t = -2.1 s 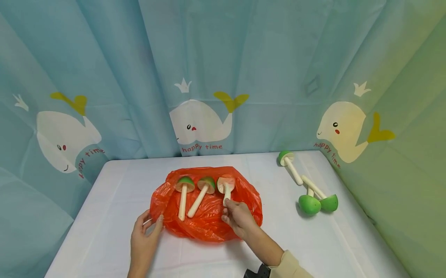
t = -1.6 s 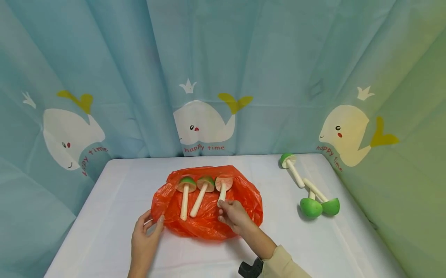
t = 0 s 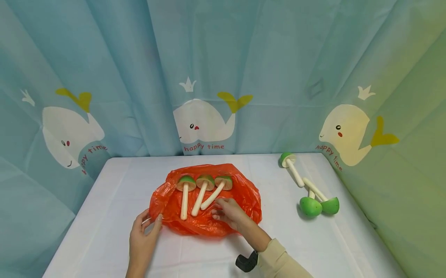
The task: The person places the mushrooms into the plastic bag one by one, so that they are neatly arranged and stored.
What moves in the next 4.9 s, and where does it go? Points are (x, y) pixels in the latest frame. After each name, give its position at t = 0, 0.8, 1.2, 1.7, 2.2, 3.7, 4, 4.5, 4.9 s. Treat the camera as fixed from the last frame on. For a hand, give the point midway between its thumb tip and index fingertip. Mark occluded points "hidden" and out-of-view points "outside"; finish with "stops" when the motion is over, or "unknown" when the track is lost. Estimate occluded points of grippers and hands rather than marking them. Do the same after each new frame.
right hand: (214, 201) (221, 193) (233, 188) (261, 183) (291, 174) (297, 186) (296, 187) (290, 179) (289, 178)

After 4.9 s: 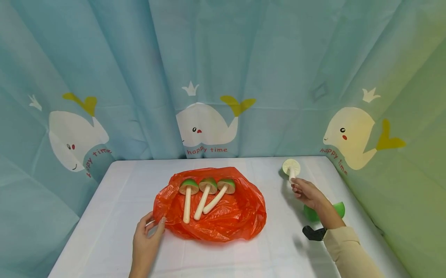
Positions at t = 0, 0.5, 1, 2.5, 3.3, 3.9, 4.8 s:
green-capped toy mushroom: (292, 171) (286, 174) (284, 177) (225, 193) (230, 199) (230, 200) (222, 207)
right hand: (292, 181) (282, 185) (274, 189) (213, 213) stops

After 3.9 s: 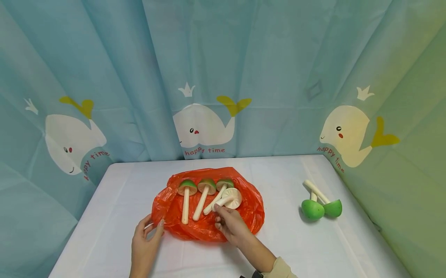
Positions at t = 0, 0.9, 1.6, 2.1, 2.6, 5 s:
green-capped toy mushroom: (228, 200) (221, 207) stops
right hand: (214, 208) (214, 211) (256, 199) (290, 186) (299, 180) (312, 182)

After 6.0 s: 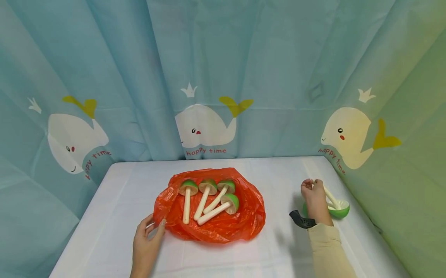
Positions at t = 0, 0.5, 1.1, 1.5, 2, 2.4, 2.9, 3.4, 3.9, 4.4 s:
green-capped toy mushroom: (334, 203) (338, 204) (337, 187) (326, 179) (298, 171) (286, 170) (262, 173) (237, 181) (210, 197) (195, 205)
right hand: (319, 182) (326, 185) (315, 184) (307, 185) (288, 190) (276, 194) (259, 200) (239, 211) (222, 225) (211, 226)

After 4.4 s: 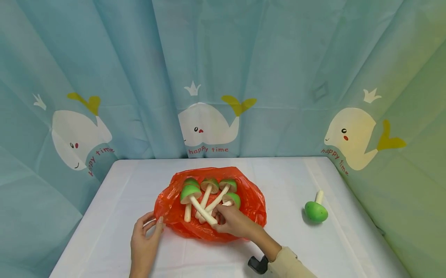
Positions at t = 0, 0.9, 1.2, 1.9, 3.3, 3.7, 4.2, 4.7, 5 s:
green-capped toy mushroom: (197, 203) (189, 218) (190, 220) stops
right hand: (213, 225) (209, 228) (210, 229) (211, 237) (281, 184) (307, 172) (323, 183) (323, 197) (321, 199)

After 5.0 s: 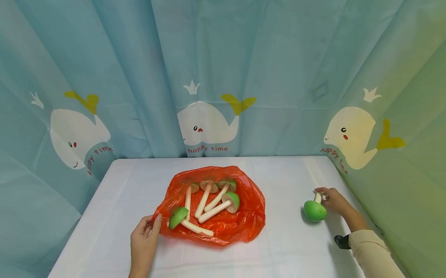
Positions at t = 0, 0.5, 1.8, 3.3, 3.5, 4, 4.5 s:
green-capped toy mushroom: (316, 207) (303, 197) (300, 190) (255, 179) (240, 186) (208, 205) (200, 208)
left hand: (160, 217) (160, 216) (161, 217) (158, 217) (158, 216) (157, 216) (149, 212)
right hand: (320, 198) (319, 201) (301, 207) (258, 206) (250, 213) (225, 224) (215, 231)

